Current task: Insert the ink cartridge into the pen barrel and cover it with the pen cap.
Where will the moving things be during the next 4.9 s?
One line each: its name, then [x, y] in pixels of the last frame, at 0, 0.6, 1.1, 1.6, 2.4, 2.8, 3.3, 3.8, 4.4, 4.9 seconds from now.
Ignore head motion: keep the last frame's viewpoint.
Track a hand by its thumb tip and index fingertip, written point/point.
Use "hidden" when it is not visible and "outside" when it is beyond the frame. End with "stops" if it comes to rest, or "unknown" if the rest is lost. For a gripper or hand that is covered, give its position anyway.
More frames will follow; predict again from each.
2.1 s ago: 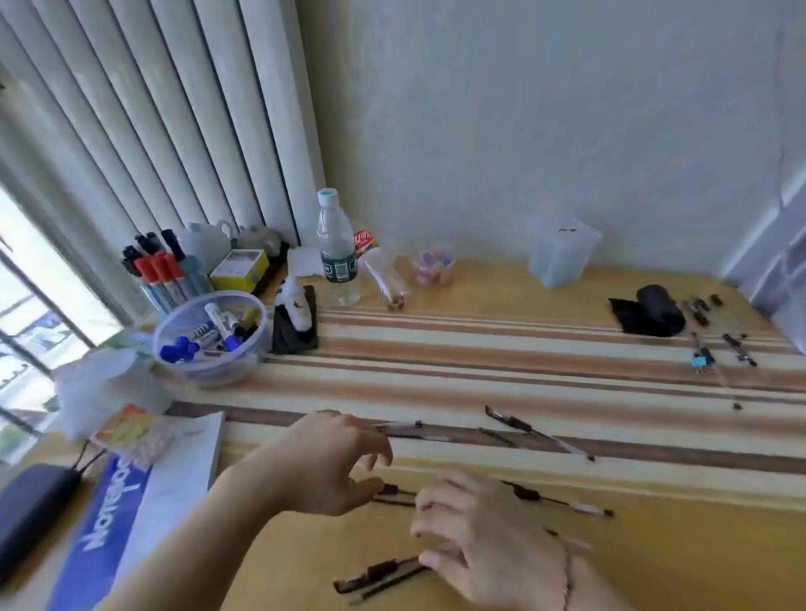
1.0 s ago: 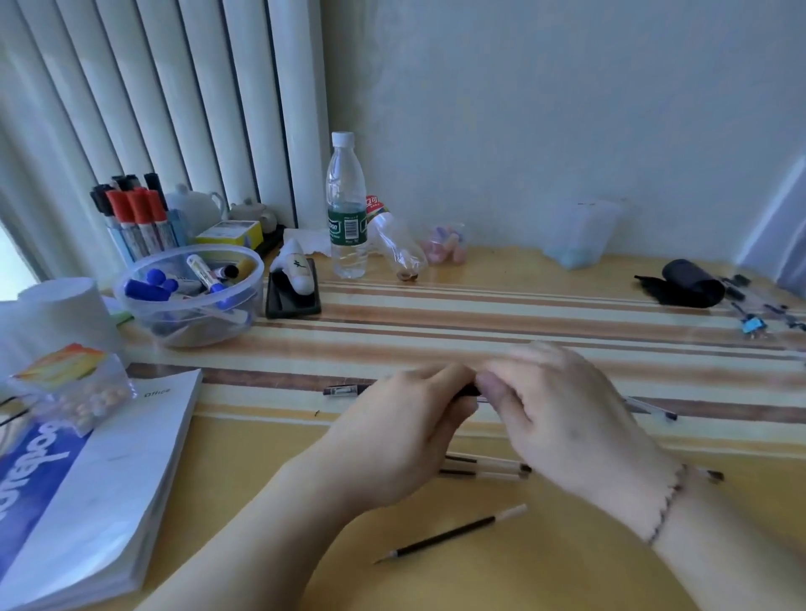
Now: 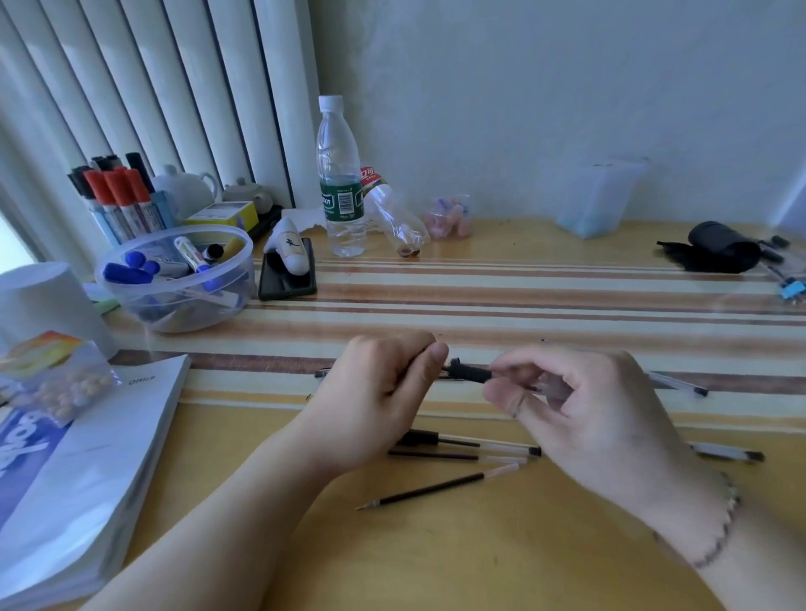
clear pen barrel with black grip: [494, 377] [547, 352] [570, 363] [556, 367] [537, 373] [528, 338] [493, 381] [495, 387] [520, 407] [517, 387]
black ink cartridge: [443, 485] [443, 485] [443, 485] [443, 485] [475, 326] [426, 326] [431, 328] [424, 319] [499, 333] hidden
black ink cartridge: hidden [457, 345] [476, 363] [459, 425] [434, 520] stops
clear pen cap with black clip: [394, 357] [370, 339] [366, 336] [322, 309] [418, 354] hidden hidden hidden [388, 339] [390, 346]
left hand: [445, 337]/[413, 384] [405, 334]/[407, 359] [413, 315]/[413, 343] [363, 276]/[378, 298] [451, 348]/[468, 336] [412, 311]/[420, 315] [411, 314]/[418, 312] [410, 301]/[421, 310] [441, 325]/[447, 327] [465, 343]/[465, 345]
right hand: [478, 387]/[486, 387] [545, 364]/[539, 360] [530, 369]/[518, 374] unknown

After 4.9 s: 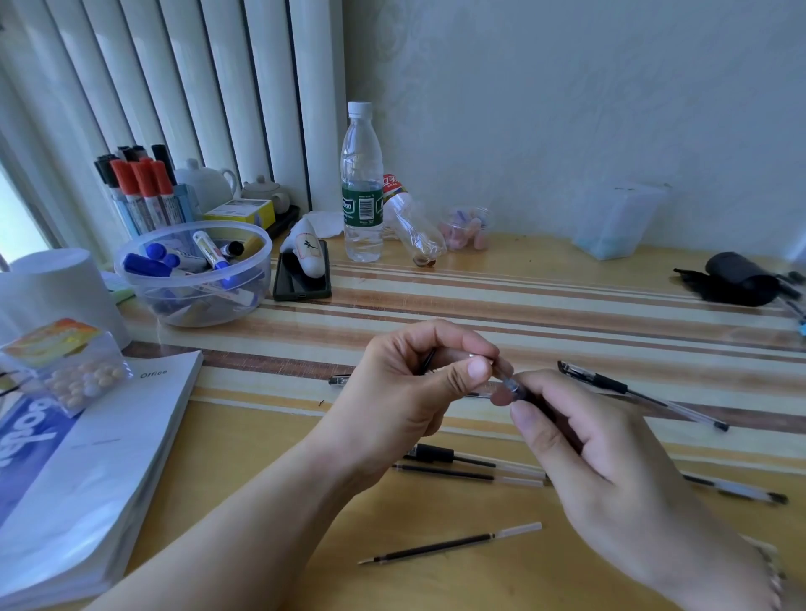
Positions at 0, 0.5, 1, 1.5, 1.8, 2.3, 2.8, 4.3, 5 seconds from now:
clear pen barrel with black grip: [549, 413] [554, 421] [534, 401] [542, 413] [534, 423] [560, 397] [548, 401] [469, 526] [469, 526]
clear pen barrel with black grip: [474, 461] [474, 461] [474, 461] [474, 461] [474, 461] [474, 461] [474, 461] [466, 456] [502, 421]
clear pen cap with black clip: [424, 363] [428, 376] [428, 372] [435, 375] [438, 377] [443, 379] [464, 398] [379, 538] [379, 538]
small silver pen tip cone: [484, 360] [499, 390] [485, 377] [479, 407] [486, 420] [496, 395] hidden hidden hidden
left hand: [496, 363]/[496, 365] [507, 394]/[500, 388] [500, 386]/[495, 381] [495, 415]/[494, 404] [490, 422]/[480, 435] [430, 372]/[459, 357] [477, 404]/[494, 392] [445, 442]/[442, 442] [506, 427]/[487, 429]
right hand: [517, 407]/[489, 413] [502, 436]/[524, 414] [518, 414]/[525, 422] [525, 424]/[529, 412] [524, 441]/[529, 437] [536, 414]/[531, 399] [526, 407]/[519, 396] [474, 454]/[471, 446] [504, 419]/[495, 443]

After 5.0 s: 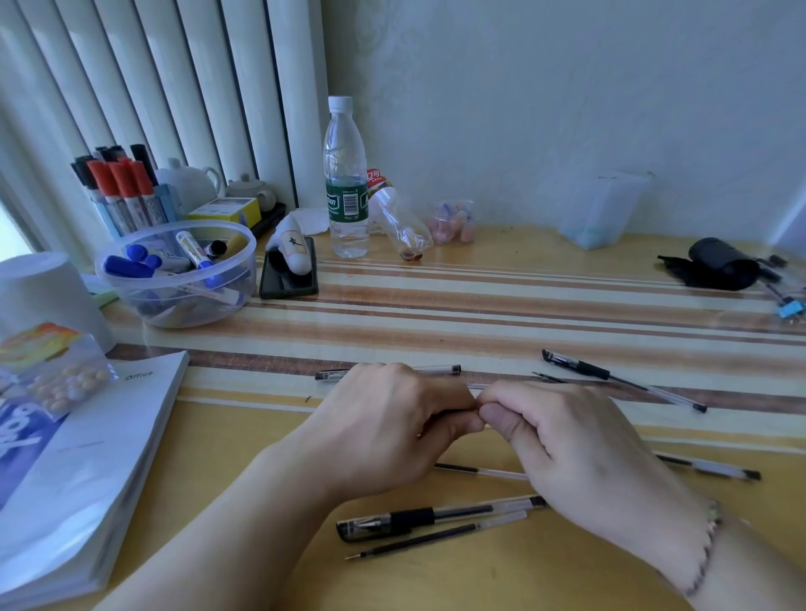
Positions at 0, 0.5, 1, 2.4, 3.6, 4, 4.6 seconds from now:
clear pen barrel with black grip: [480, 409] [444, 421] [509, 390] [536, 353] [520, 436] [501, 461] [546, 338]
black ink cartridge: [462, 469] [462, 469] [462, 469] [462, 469] [462, 469] [445, 461] [432, 327]
black ink cartridge: hidden hidden hidden [456, 348] [446, 451] [453, 444] [453, 444]
left hand: [485, 415]/[468, 417] [496, 426]/[475, 453] [468, 386]/[461, 380] [421, 342]/[421, 362] [411, 359]/[413, 357] [418, 380]/[419, 376] [426, 331]/[446, 333]
right hand: [483, 407]/[476, 431] [487, 414]/[490, 444] [533, 380]/[519, 413] [553, 364]/[541, 349] [475, 461]/[476, 447] [476, 460]/[480, 466] [530, 347]/[503, 371]

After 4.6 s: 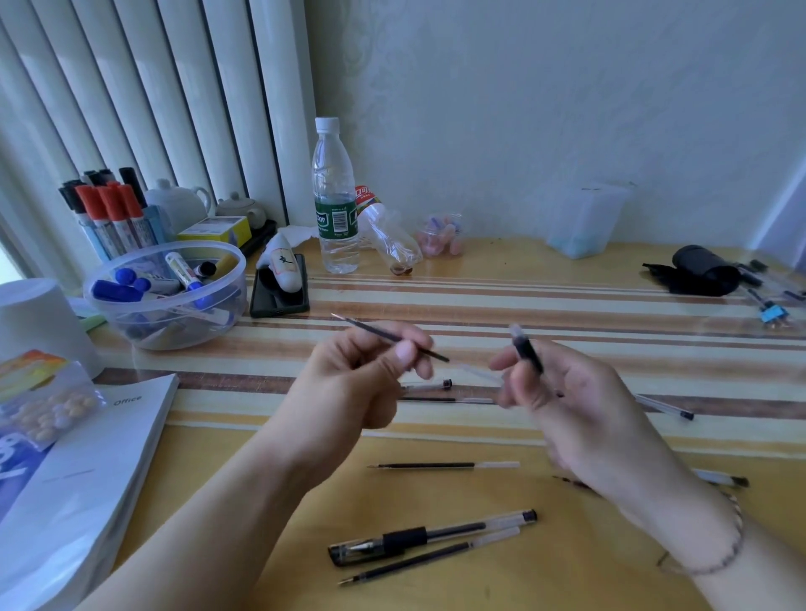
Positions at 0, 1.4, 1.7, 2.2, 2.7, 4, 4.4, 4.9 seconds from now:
clear pen barrel with black grip: [529, 355] [496, 393] [492, 391] [537, 401] [511, 414] [485, 415] [500, 420] [510, 416]
black ink cartridge: [417, 349] [403, 345] [430, 342] [531, 313] hidden hidden hidden hidden
small silver pen tip cone: hidden hidden hidden [433, 390] [443, 392] [440, 405] [440, 404] [446, 418]
left hand: [413, 350]/[433, 351] [396, 340]/[414, 343] [441, 372]/[443, 325] [465, 417]/[437, 396] [464, 415]/[448, 401] [466, 418]/[445, 404] [465, 418]/[443, 409] [466, 437]/[460, 408]
right hand: [514, 364]/[490, 387] [500, 394]/[459, 367] [495, 390]/[457, 381] [540, 368]/[508, 354] [481, 424]/[464, 398] [484, 414]/[500, 433] [474, 438]/[498, 426] [502, 419]/[501, 424]

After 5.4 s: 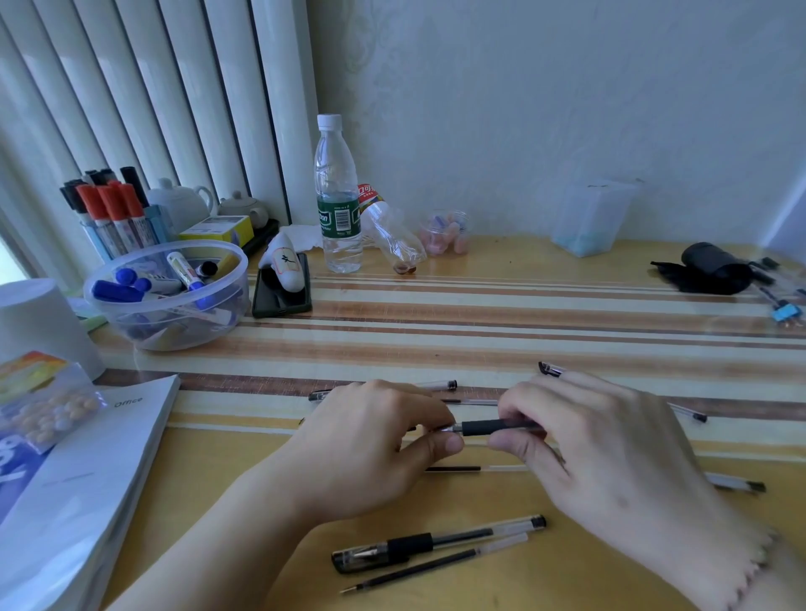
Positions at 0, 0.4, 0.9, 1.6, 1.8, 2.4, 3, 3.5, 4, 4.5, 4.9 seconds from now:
clear pen barrel with black grip: [506, 426] [477, 433] [526, 393] [529, 391] [531, 391] [496, 417] [466, 488] stops
clear pen barrel with black grip: [730, 483] [730, 483] [730, 483] [730, 483] [730, 483] [730, 483] [730, 483] [618, 442] [501, 420] [531, 413] [530, 415]
clear pen cap with black clip: hidden hidden [410, 379] [424, 400] [428, 389] [445, 413] hidden hidden hidden hidden hidden
clear pen cap with black clip: hidden hidden hidden hidden hidden hidden hidden [580, 426] [515, 421] [436, 414] [427, 407]
small silver pen tip cone: [452, 428] [457, 408] [462, 385] [464, 388] [468, 387] hidden hidden hidden hidden hidden hidden
left hand: [468, 433]/[445, 441] [461, 432]/[436, 446] [411, 405]/[425, 342] [455, 404]/[434, 422] [452, 388]/[443, 414] [455, 412]/[440, 440] [455, 394]/[452, 410] [480, 449]/[475, 418] [498, 417]/[490, 404] [493, 426]/[479, 397] [478, 402]/[457, 428]
right hand: [489, 431]/[509, 433] [496, 421]/[516, 457] [513, 408]/[514, 395] [519, 402]/[515, 390] [522, 399]/[519, 389] [500, 423]/[496, 419] [478, 438]/[488, 428] [600, 445]/[626, 446] [501, 419]/[477, 430] [529, 407]/[513, 421] [505, 415]/[489, 403]

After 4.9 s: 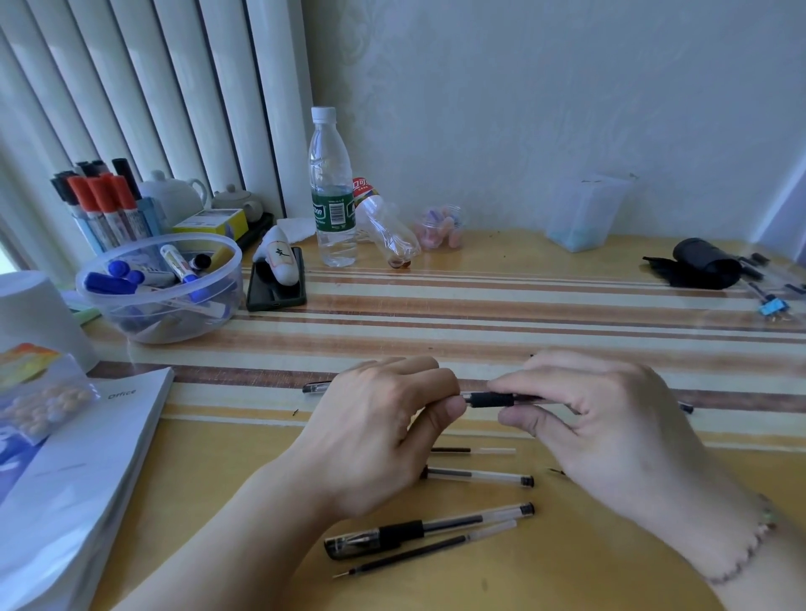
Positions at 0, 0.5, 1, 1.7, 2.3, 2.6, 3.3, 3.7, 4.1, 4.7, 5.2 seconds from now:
clear pen barrel with black grip: [514, 399] [510, 388] [521, 381] [550, 415] [613, 424] [607, 448] [531, 408] [520, 391] [468, 417] [461, 422] [498, 463]
black ink cartridge: [558, 471] [558, 471] [558, 471] [558, 471] [558, 471] [558, 471] [507, 428] [423, 357] [403, 350] [400, 350] [430, 345]
black ink cartridge: hidden hidden [457, 378] [485, 382] [576, 448] [667, 489] stops
clear pen cap with black clip: [419, 397] [408, 388] [398, 380] [378, 365] [396, 380] [396, 381] [426, 393] [390, 377] [356, 362] [372, 341] [387, 322]
small silver pen tip cone: [463, 398] [454, 384] [431, 374] [406, 359] [425, 374] [426, 377] hidden hidden hidden hidden hidden
left hand: [468, 391]/[448, 417] [454, 378]/[450, 398] [442, 377]/[449, 384] [415, 363]/[420, 387] [436, 376]/[438, 384] [439, 376]/[441, 384] [479, 378]/[492, 396] [378, 308]/[395, 328] [356, 306]/[373, 316] [352, 303]/[369, 318] [410, 316]/[432, 335]
right hand: [495, 404]/[479, 393] [518, 377]/[502, 377] [517, 392]/[516, 374] [485, 415]/[476, 382] [593, 457]/[612, 451] [596, 512]/[600, 475] [485, 411]/[493, 414] [533, 352]/[470, 404] [472, 411]/[455, 428] [467, 421]/[457, 434] [478, 403]/[463, 426]

